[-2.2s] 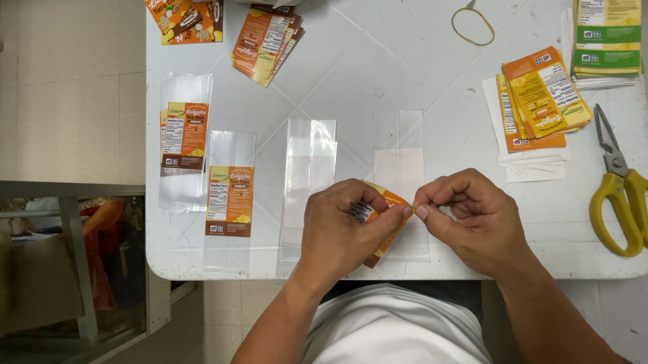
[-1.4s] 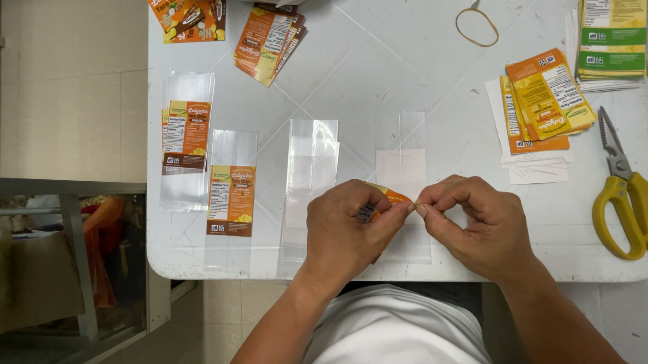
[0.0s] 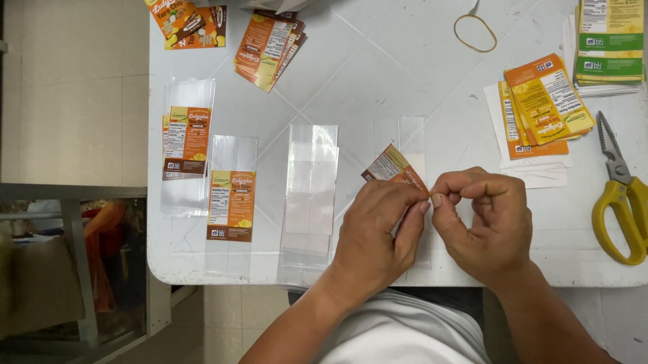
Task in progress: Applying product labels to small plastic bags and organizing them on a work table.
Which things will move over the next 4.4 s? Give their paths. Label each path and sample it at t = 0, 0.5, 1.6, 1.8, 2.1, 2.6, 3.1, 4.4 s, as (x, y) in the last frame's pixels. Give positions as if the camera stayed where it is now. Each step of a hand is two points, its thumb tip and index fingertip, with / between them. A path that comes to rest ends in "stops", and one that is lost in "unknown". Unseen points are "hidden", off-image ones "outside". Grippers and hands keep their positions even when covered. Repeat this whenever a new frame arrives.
orange product label: (395, 174) (391, 173) (416, 203) (414, 217) (401, 205) (401, 184) (401, 189) (401, 190)
left hand: (423, 204)/(426, 201) (414, 202)/(418, 203) (405, 212)/(410, 216) (416, 217)/(403, 184) (405, 195)/(399, 169) (391, 189)/(368, 154) (391, 205)/(387, 190) (393, 207)/(389, 176)
right hand: (439, 201)/(474, 196) (434, 201)/(457, 213) (420, 222)/(407, 201) (423, 224)/(403, 219) (416, 208)/(412, 210) (419, 193)/(433, 201) (420, 200)/(436, 204) (419, 201)/(436, 207)

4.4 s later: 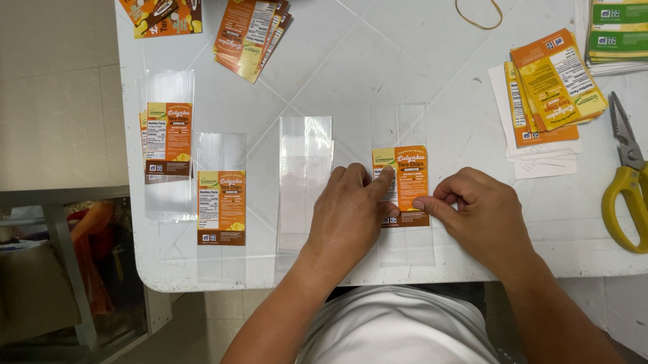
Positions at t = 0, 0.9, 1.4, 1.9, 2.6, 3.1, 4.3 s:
orange product label: (401, 186) (402, 186) (400, 186) (413, 162) (397, 178) (396, 193) (271, 142)
clear plastic bag: (401, 186) (401, 186) (401, 186) (420, 201) (402, 195) (394, 212) (246, 174)
white label backing paper: hidden hidden hidden hidden (304, 305) (252, 92) hidden
left hand: (393, 206)/(388, 171) (390, 202)/(389, 168) (393, 205)/(388, 172) (410, 184)/(371, 127) (275, 298)/(273, 269) (256, 99)/(244, 89) (176, 276)/(182, 259)
right hand: (421, 198)/(439, 203) (410, 180)/(440, 174) (431, 135)/(448, 139) (417, 161)/(409, 158) (383, 230)/(376, 209) (374, 298)/(377, 234) (312, 217)/(295, 191)

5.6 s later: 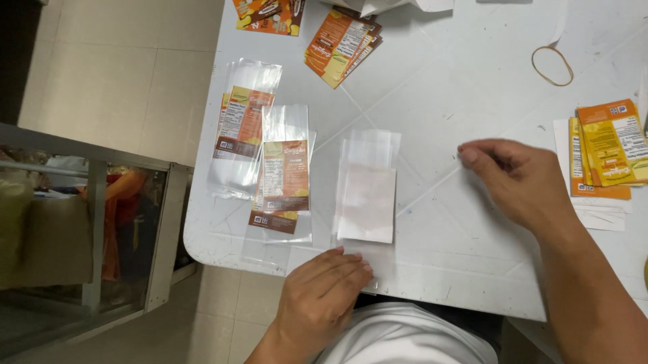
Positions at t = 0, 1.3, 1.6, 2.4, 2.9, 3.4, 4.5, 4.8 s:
clear plastic bag: (367, 205) (456, 204) (455, 204) (465, 200) stops
orange product label: (336, 45) (336, 45) (330, 33) (466, 237) (448, 240) (453, 244) (455, 238) (454, 233)
left hand: (356, 277)/(367, 273) (355, 69)/(329, 39) (339, 55)/(305, 23) (455, 247)/(478, 203) (448, 241)/(464, 236) (489, 243)/(462, 250) (489, 240)/(461, 245) (485, 236)/(456, 243)
right hand: (466, 151)/(463, 148) (469, 234)/(474, 201) (469, 235)/(471, 203) (470, 249)/(480, 205) (483, 241)/(493, 224) (493, 251)/(509, 239) (494, 250)/(516, 244) (496, 246)/(518, 247)

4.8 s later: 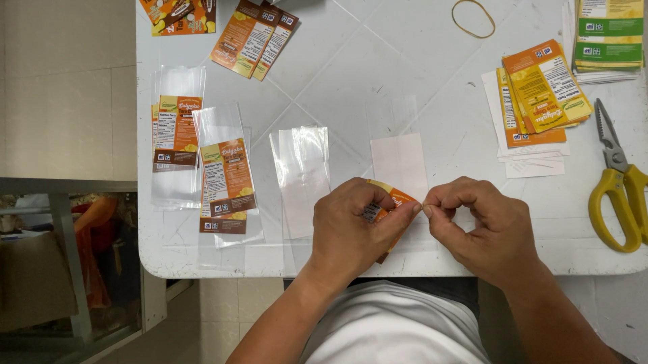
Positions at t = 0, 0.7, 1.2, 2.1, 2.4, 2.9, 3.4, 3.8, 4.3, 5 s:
orange product label: (390, 205) (392, 201) (398, 185) (408, 179) (402, 182) (392, 194) (392, 193) (393, 189) (397, 187) (403, 166)
left hand: (413, 204)/(388, 215) (417, 199)/(390, 210) (430, 205)/(403, 178) (391, 193)/(391, 196) (417, 200)/(408, 197) (420, 201)/(400, 210) (421, 202)/(397, 211) (418, 200)/(395, 208) (420, 196)/(395, 205) (416, 196)/(417, 190)
right hand: (429, 211)/(446, 209) (431, 207)/(448, 205) (446, 203)/(479, 192) (427, 183)/(450, 165) (425, 198)/(439, 176) (437, 209)/(457, 190) (433, 209)/(452, 199) (434, 209)/(454, 201) (433, 205)/(451, 198) (451, 197)/(485, 185)

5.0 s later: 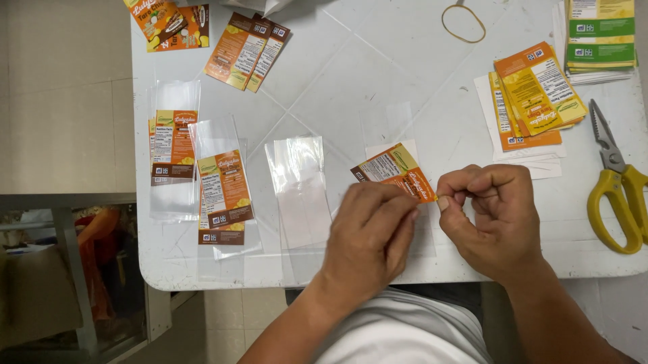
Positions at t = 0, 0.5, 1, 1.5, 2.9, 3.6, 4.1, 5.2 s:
orange product label: (395, 175) (393, 173) (387, 171) (395, 174) (383, 184) (377, 186) (374, 188) (389, 186)
left hand: (408, 206)/(409, 199) (413, 206)/(415, 206) (412, 204)/(411, 204) (412, 211)/(413, 212) (413, 209)/(416, 209) (407, 211)/(409, 214) (405, 213)/(409, 219) (403, 220)/(402, 224)
right hand: (445, 204)/(478, 192) (432, 206)/(462, 200) (425, 204)/(446, 213) (432, 214)/(464, 203) (436, 207)/(474, 198) (426, 211)/(456, 207) (425, 212)/(421, 215) (434, 209)/(467, 192)

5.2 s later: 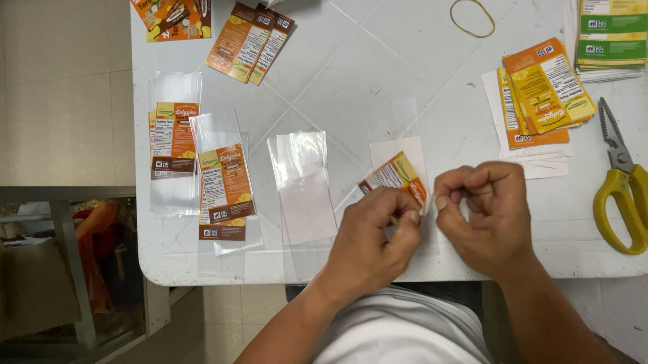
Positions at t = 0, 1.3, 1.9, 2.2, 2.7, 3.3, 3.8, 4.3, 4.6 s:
left hand: (409, 218)/(408, 221) (382, 185)/(364, 132) (391, 191)/(382, 163) stops
right hand: (440, 207)/(475, 190) (419, 186)/(430, 193) (423, 194)/(437, 198) (423, 194)/(437, 197) (423, 195)/(438, 198) (423, 195)/(438, 198) (424, 195)/(438, 199) (420, 186)/(432, 188) (413, 141)/(440, 133)

